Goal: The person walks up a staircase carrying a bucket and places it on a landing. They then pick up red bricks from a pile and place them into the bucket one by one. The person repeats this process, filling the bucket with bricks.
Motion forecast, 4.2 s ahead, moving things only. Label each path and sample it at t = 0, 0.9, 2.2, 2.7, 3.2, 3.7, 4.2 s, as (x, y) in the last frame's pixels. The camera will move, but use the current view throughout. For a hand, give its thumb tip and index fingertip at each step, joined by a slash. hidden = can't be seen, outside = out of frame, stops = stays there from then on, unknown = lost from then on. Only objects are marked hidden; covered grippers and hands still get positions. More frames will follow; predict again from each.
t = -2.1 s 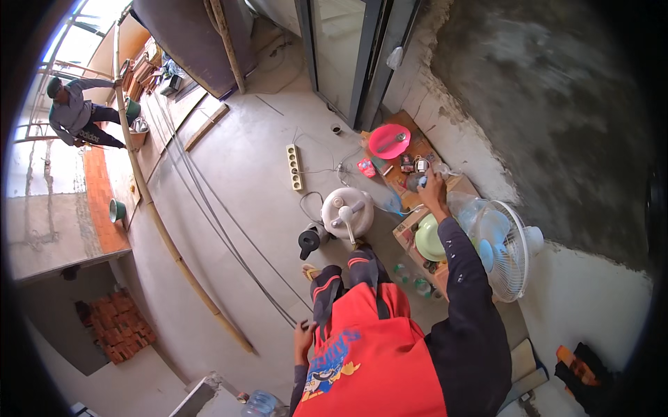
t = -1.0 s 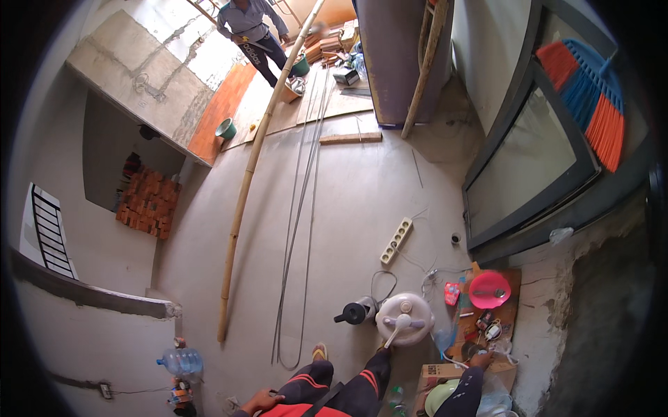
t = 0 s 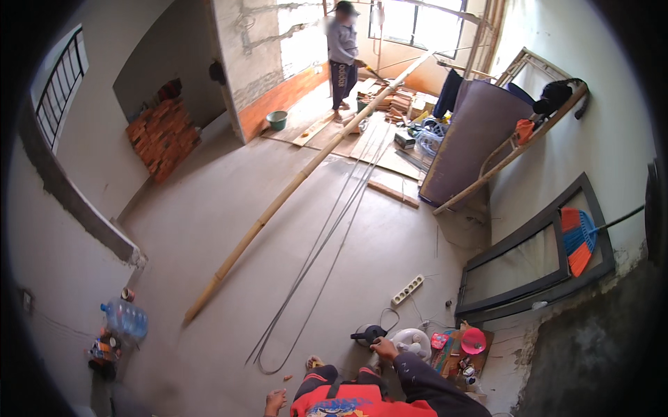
left hand: (284, 391)/(282, 392) (246, 338)/(246, 341) (174, 260)/(175, 265) (173, 236)/(174, 237) (171, 233)/(174, 238) (141, 216)/(143, 222) (132, 207)/(135, 211)
right hand: (370, 346)/(375, 342) (335, 307)/(339, 309) (239, 237)/(245, 239) (217, 178)/(217, 177) (212, 188)/(212, 189) (169, 176)/(169, 177) (164, 172)/(165, 173)

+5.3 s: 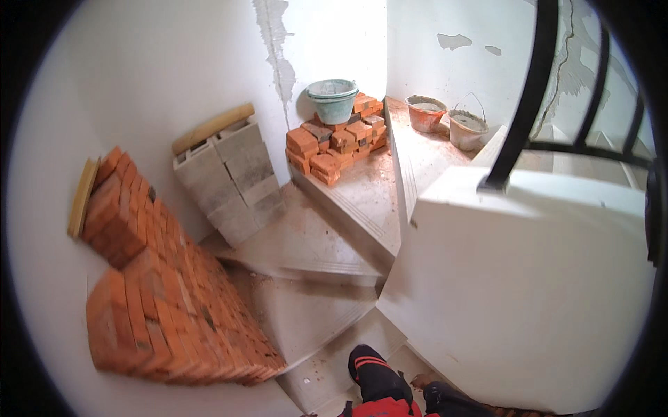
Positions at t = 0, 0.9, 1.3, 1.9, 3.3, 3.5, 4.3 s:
pale green plastic bucket: (333, 105) (333, 105) (333, 105) (333, 105) (333, 105) (332, 107) (331, 82)
pale green plastic bucket with wire handle: (333, 92) (333, 92) (333, 92) (333, 92) (333, 92) (334, 92) (331, 63)
left hand: (314, 408)/(310, 404) (263, 325)/(268, 329) (255, 270)/(259, 275) (266, 181)/(268, 186) (337, 123)/(337, 132) (330, 125)/(333, 131) (314, 93)/(298, 101)
right hand: (410, 383)/(410, 385) (356, 297)/(361, 299) (365, 234)/(370, 238) (381, 172)/(383, 181) (389, 111)/(402, 119) (409, 114)/(419, 123) (425, 107)/(429, 115)

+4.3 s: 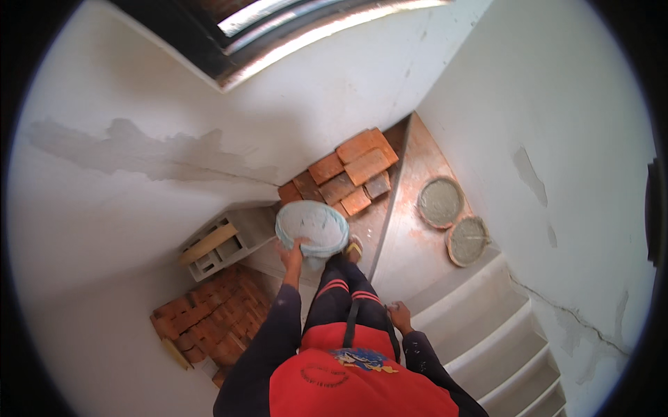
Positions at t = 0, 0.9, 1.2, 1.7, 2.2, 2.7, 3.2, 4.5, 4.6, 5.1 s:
pale green plastic bucket: (312, 234) (259, 307) (261, 304) (273, 292) (267, 280) (267, 279) (290, 273) (289, 251) (291, 255) (297, 259)
pale green plastic bucket with wire handle: (312, 227) (260, 307) (262, 305) (274, 294) (269, 278) (269, 276) (287, 265) (287, 245) (290, 249) (296, 252)
orange bucket of smooth mortar: (440, 202) (440, 202) (440, 202) (440, 202) (440, 202) (440, 202) (440, 202) (435, 162) (432, 157) (429, 156)
left hand: (294, 243)/(278, 242) (252, 323)/(252, 320) (252, 313)/(253, 311) (254, 300)/(255, 300) (243, 298)/(238, 297) (240, 304)/(240, 308) (258, 311)/(250, 314) (269, 281)/(265, 284) (272, 283)/(268, 286) (271, 286)/(268, 290)
right hand: (387, 307)/(392, 302) (362, 263)/(368, 262) (360, 280)/(364, 285) (374, 300)/(375, 305) (399, 271)/(401, 272) (409, 210)/(414, 209) (406, 214)/(410, 215) (448, 155)/(444, 160) (446, 151)/(441, 155) (446, 189)/(449, 192)

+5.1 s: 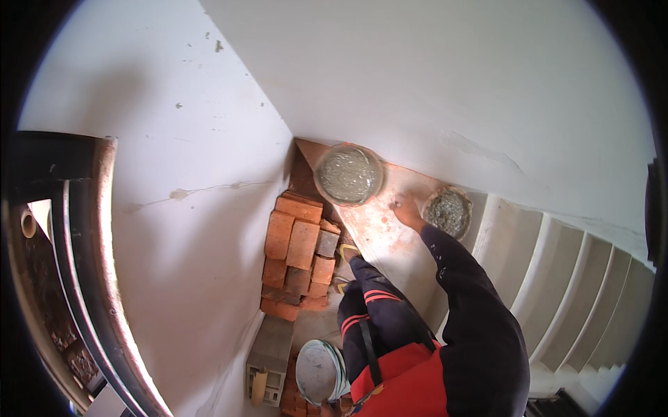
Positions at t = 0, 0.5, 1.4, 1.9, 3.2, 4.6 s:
pale green plastic bucket: (323, 371) (306, 377) (297, 380) (305, 385) (369, 401) (413, 413)
pale green plastic bucket with wire handle: (317, 371) (301, 376) (294, 379) (302, 385) (364, 402) (412, 416)
orange bucket of lumpy mortar: (448, 213) (445, 214) (437, 203) (412, 194) hidden (442, 407)
left hand: (325, 390)/(326, 390) (308, 393)/(308, 394) (296, 395)/(298, 396) (309, 406)/(312, 406) (377, 406)/(376, 401) (419, 410)/(424, 411)
right hand: (389, 205)/(394, 201) (447, 230)/(452, 232) (461, 193)/(456, 202) (432, 193)/(422, 199) (335, 328)/(337, 323) (338, 386)/(338, 384)

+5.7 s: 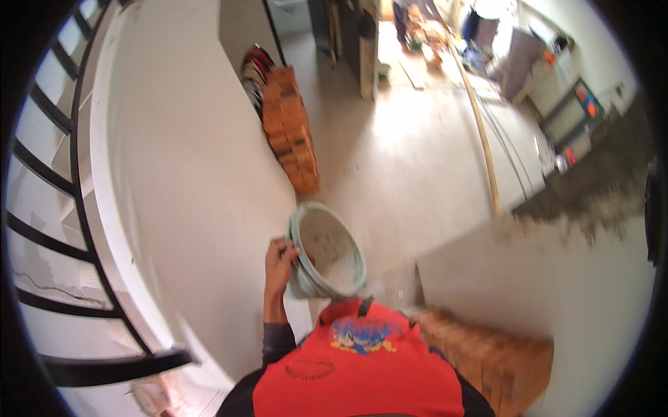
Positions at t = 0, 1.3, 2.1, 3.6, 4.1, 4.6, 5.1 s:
pale green plastic bucket: (324, 256) (387, 70) (387, 55) (329, 109) (324, 131) (326, 141) (330, 143)
pale green plastic bucket with wire handle: (330, 249) (376, 95) (377, 90) (358, 112) (339, 127) (336, 126) (333, 127)
left hand: (294, 251)/(293, 247) (368, 92)/(365, 92) (382, 87)/(377, 88) (350, 145)/(344, 155) (347, 159)/(346, 164) (349, 166)/(349, 170) (362, 167)/(363, 174)
right hand: (412, 328)/(412, 327) (388, 93)/(388, 91) (397, 82)/(394, 80) (356, 108)/(355, 107) (347, 117)/(348, 118) stops

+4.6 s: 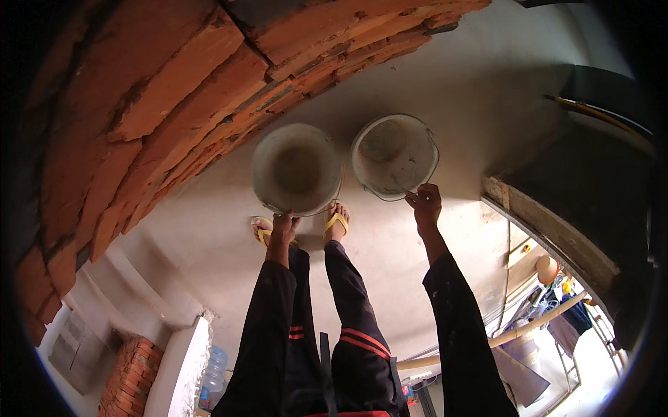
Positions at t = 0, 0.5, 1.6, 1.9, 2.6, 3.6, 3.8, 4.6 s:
pale green plastic bucket: (296, 170) (295, 184) stops
pale green plastic bucket with wire handle: (395, 156) (396, 141) stops
red brick: hidden hidden hidden hidden hidden (43, 294) (139, 396) (341, 376)
left hand: (290, 209)/(286, 204) (275, 257)/(271, 252) (118, 352)/(114, 329) (42, 304)/(48, 273) (35, 287)/(42, 259) unknown
right hand: (420, 189)/(420, 185) (420, 184)/(421, 184) (402, 220)/(406, 201) (36, 294)/(26, 191) unknown

